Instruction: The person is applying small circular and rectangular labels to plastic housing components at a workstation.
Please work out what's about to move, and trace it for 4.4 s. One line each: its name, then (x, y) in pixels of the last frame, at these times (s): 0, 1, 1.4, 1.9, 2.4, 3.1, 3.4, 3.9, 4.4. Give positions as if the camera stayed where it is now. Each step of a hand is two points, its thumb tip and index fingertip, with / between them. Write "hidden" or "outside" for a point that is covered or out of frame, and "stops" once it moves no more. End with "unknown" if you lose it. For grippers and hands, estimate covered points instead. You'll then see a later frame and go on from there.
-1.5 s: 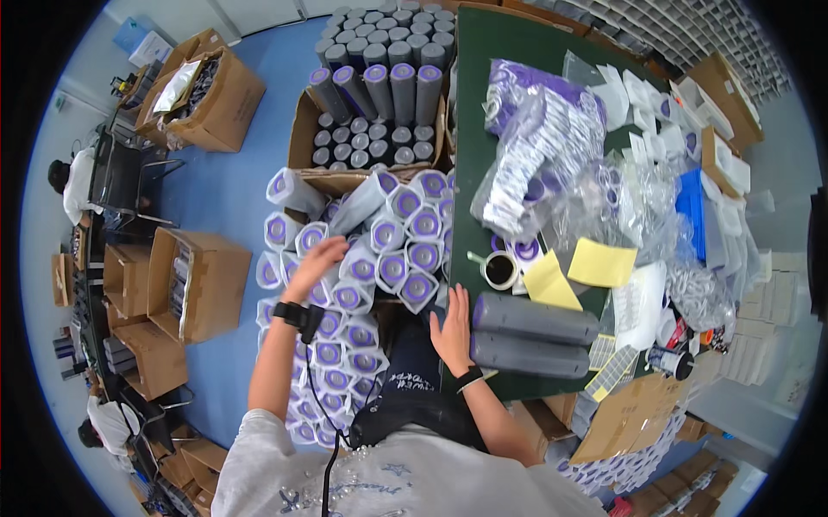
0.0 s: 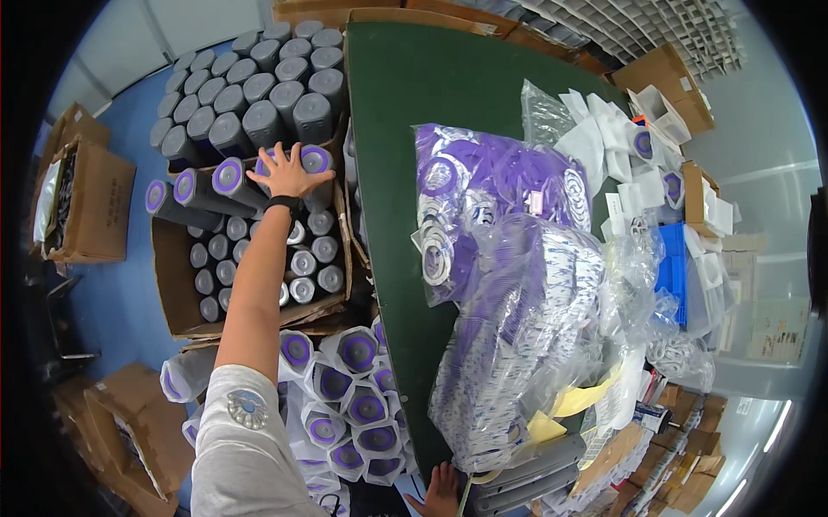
gray vented plastic housing: (316, 177) (320, 227) (295, 305) (312, 481) outside outside (507, 510) (507, 500) (506, 498)
left hand: (329, 177)/(296, 144) (320, 268)/(310, 226) (285, 328)/(240, 299) outside/(177, 482) outside outside outside/(427, 514) (451, 507)/(427, 504) outside/(430, 473)
right hand: (404, 497)/(435, 467) (403, 492)/(431, 462) (401, 493)/(422, 459) (406, 475)/(418, 447) outside/(492, 511) (558, 504)/(556, 488) (542, 494)/(535, 481) (536, 485)/(543, 468) (531, 485)/(554, 462)

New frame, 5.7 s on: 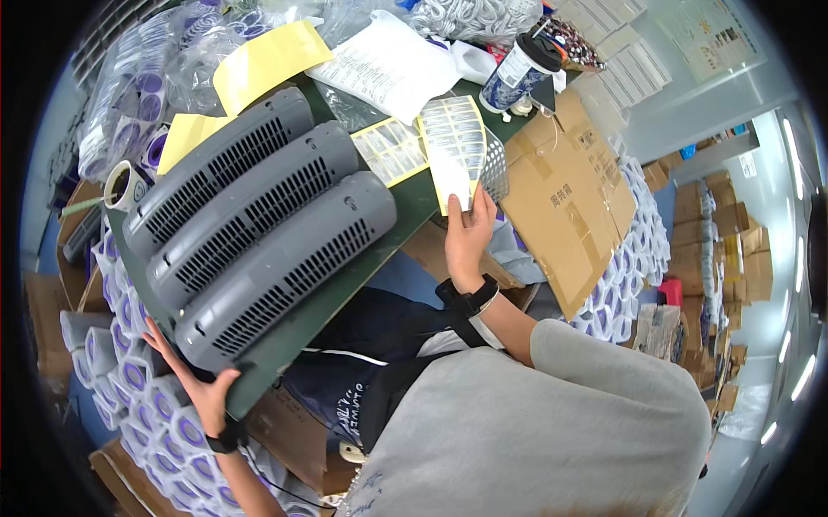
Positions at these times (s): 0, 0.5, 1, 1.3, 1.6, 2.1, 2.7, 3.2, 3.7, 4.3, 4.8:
gray vented plastic housing: (287, 269) (287, 269) (287, 269) (287, 269) (287, 269) (287, 269) (287, 269) (287, 269) (273, 277) stops
yellow sheet of silver rectangular labels: (454, 151) (460, 274) (397, 375) (402, 367) (409, 361) (415, 353) (435, 297) (428, 155) (405, 153) stops
small silver rectangular label: hidden hidden hidden hidden hidden hidden hidden hidden (264, 237) (268, 254) (271, 256)
small silver rectangular label: hidden hidden hidden hidden hidden hidden hidden hidden (296, 269) (291, 273) (313, 273)
left hand: (240, 373)/(152, 327) (247, 431)/(162, 431) (399, 380)/(392, 367) (404, 376)/(394, 369) (409, 375)/(395, 372) (418, 367)/(403, 361) (446, 331)/(430, 303) (428, 164)/(414, 115) (228, 292)/(231, 273) unknown
right hand: (456, 198)/(481, 181) (533, 233)/(538, 215) (434, 333)/(420, 316) (437, 334)/(426, 327) (436, 333)/(428, 325) (440, 326)/(434, 319) (474, 271)/(472, 273) (537, 184)/(531, 171) (285, 223)/(285, 226) (286, 235)/(289, 241) (284, 236)/(296, 241)

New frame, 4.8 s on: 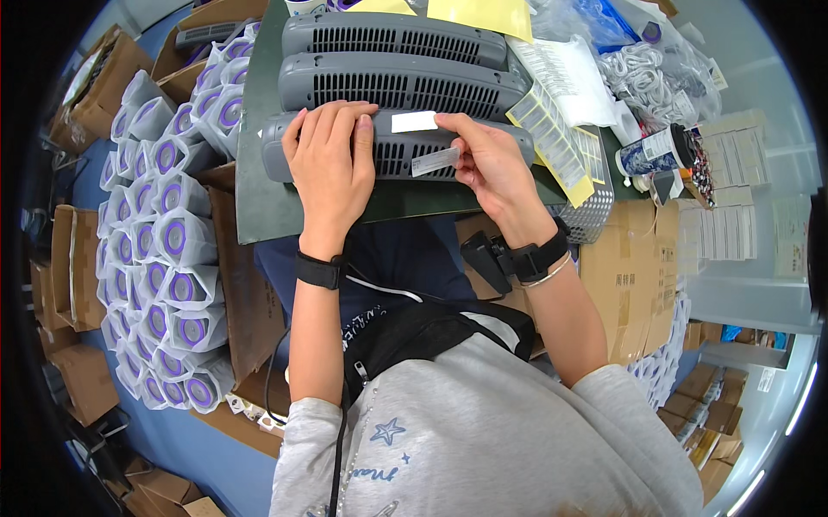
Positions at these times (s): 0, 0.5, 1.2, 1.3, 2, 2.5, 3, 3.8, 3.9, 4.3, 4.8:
small silver rectangular label: (435, 162) (447, 158) (446, 156) (445, 158) (443, 161) (440, 163) (438, 166) (431, 176) (432, 184) (430, 202) (434, 194)
right hand: (439, 115)/(441, 128) (441, 111)/(437, 124) (438, 111)/(440, 125) (437, 113)/(439, 127) (437, 113)/(437, 127) (437, 115)/(440, 130) (437, 117)/(445, 135) (448, 125)/(445, 130) (446, 130)/(443, 130) (422, 145)/(425, 122) (426, 124)/(425, 125)

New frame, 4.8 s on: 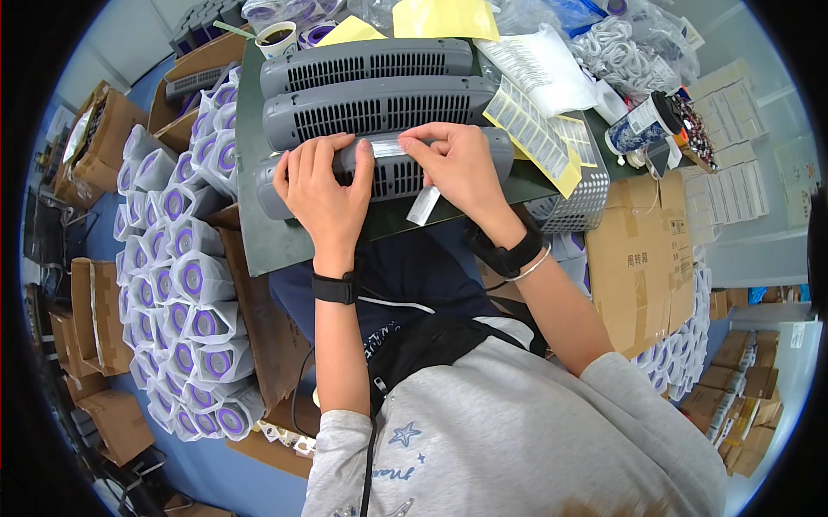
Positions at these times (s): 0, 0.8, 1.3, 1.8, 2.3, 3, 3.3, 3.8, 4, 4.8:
small silver rectangular label: (423, 206) (429, 201) (453, 202) (418, 113) (371, 90) (374, 90) (375, 90) (374, 91) (373, 91) hidden
right hand: (403, 141)/(404, 142) (404, 139)/(406, 141) (447, 133)/(449, 122) (466, 88)/(454, 81) (393, 78)/(411, 67) (398, 79)/(416, 60) (398, 76)/(417, 57) unknown

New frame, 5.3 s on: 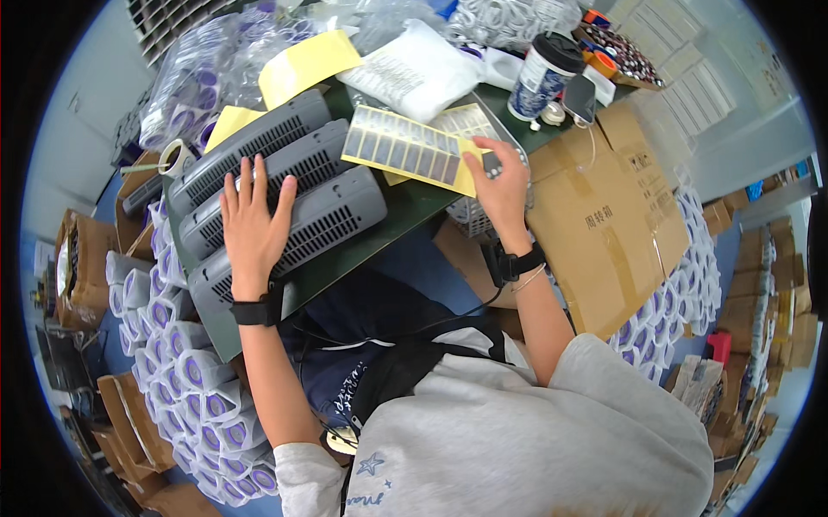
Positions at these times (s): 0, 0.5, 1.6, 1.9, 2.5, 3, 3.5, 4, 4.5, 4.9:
yellow sheet of silver rectangular labels: (410, 150) (410, 151) (428, 132) (428, 132) (437, 135) stops
small silver rectangular label: hidden hidden (464, 163) (471, 167) (210, 132) (222, 137) stops
right hand: (465, 154)/(473, 141) (443, 174)/(457, 158) (457, 169)/(476, 156) (454, 172)/(480, 152) (229, 127)/(232, 121) (243, 122)/(244, 125) stops

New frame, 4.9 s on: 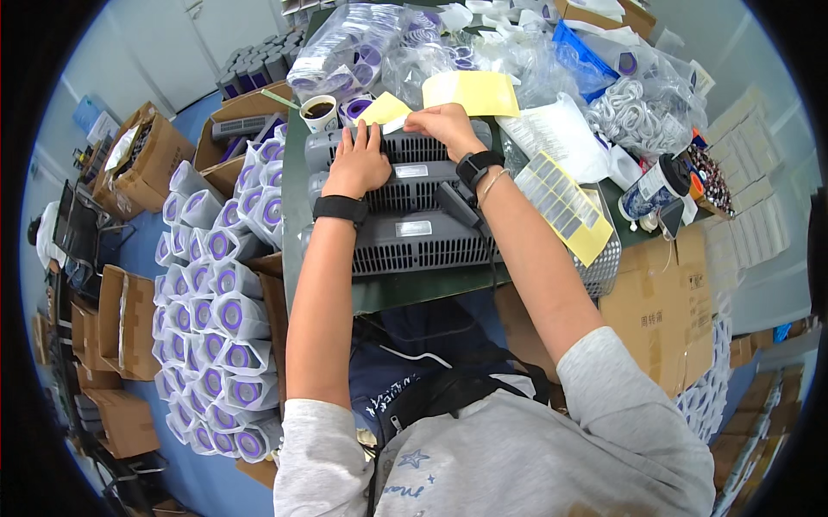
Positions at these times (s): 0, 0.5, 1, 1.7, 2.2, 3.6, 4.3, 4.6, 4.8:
yellow sheet of silver rectangular labels: (563, 207) (563, 207) (563, 207) (565, 199) (561, 208) (550, 203) (553, 214) (552, 222) (561, 227)
left hand: (381, 155)/(373, 124) (383, 157)/(385, 125) (383, 149)/(405, 124) (300, 404)/(277, 335) outside outside/(500, 505) (398, 453)/(395, 440) (380, 434)/(384, 415) (388, 424)/(392, 408)
right hand: (406, 118)/(405, 122) (421, 125)/(427, 125) (439, 147)/(449, 119) (560, 229)/(560, 215) (591, 269)/(593, 261) (565, 241)/(571, 217) (557, 264)/(569, 229) (570, 276)/(572, 242) (587, 280)/(586, 250)

